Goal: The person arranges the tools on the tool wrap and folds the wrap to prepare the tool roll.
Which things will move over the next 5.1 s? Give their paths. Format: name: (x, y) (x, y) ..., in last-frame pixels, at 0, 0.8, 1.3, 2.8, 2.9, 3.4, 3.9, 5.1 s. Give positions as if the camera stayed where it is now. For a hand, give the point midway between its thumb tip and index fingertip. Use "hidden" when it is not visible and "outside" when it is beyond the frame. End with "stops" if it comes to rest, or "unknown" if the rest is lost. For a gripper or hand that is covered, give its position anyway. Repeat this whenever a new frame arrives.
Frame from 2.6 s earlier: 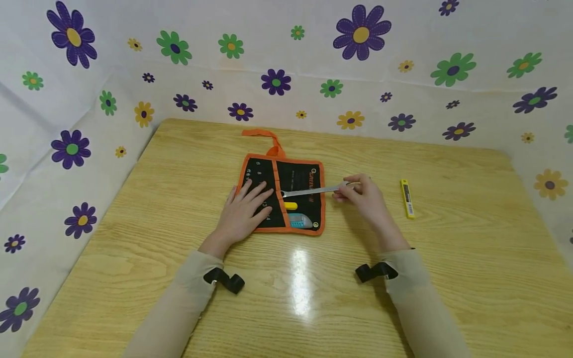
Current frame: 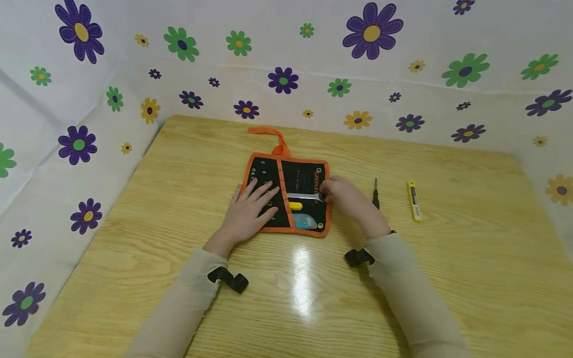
small black screwdriver: (376, 196) (376, 196) hidden (368, 183) (362, 182) (328, 183) (311, 187) (299, 188)
right hand: (324, 196) (316, 195) (350, 190) (368, 190) (363, 189) (332, 189) (320, 189) (306, 182)

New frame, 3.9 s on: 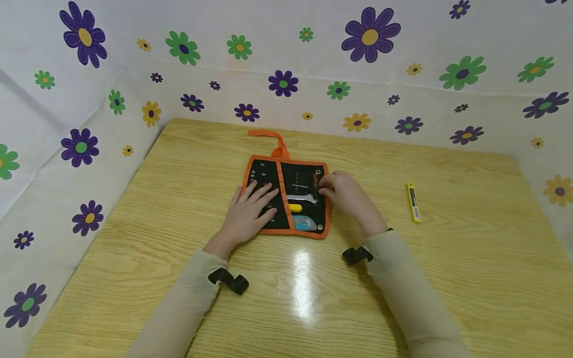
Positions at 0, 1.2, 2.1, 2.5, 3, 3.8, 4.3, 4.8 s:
small black screwdriver: (311, 188) (298, 189) stops
right hand: (319, 190) (306, 184) (303, 186) (298, 186) (295, 185) (312, 185) (364, 190) (405, 193)

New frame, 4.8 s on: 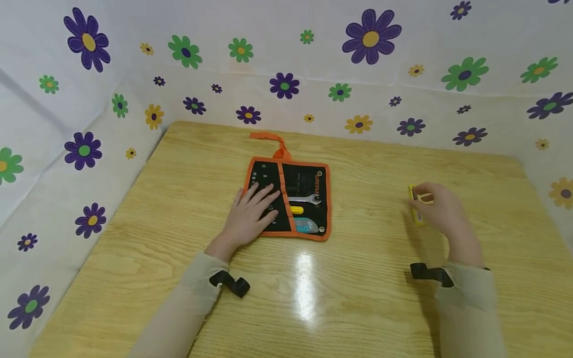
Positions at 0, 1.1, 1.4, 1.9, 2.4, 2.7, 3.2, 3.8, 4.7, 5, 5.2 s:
yellow blade case: (415, 204) (415, 201) (409, 201) (389, 198) (365, 195) (344, 188) (316, 183) (302, 179) (294, 178) stops
right hand: (407, 195) (412, 206) (409, 206) (395, 204) (373, 201) (353, 194) (326, 186) (311, 180) (296, 179) stops

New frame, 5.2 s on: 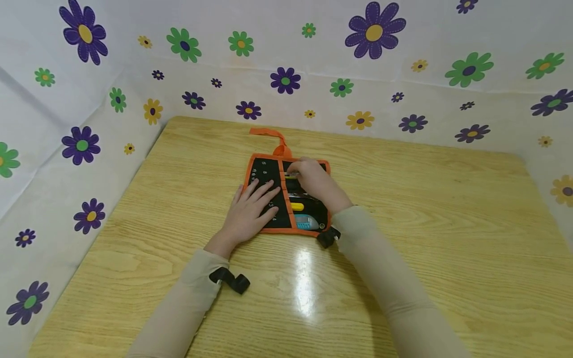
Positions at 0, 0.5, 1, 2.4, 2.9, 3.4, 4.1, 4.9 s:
black tool wrap with orange trim: (288, 196) (288, 196) (288, 196) (289, 191) (289, 186) (289, 185) (289, 184) (292, 193)
right hand: (293, 174) (286, 176) (280, 204) (293, 218) (296, 199) (298, 194) (301, 198) (307, 195)

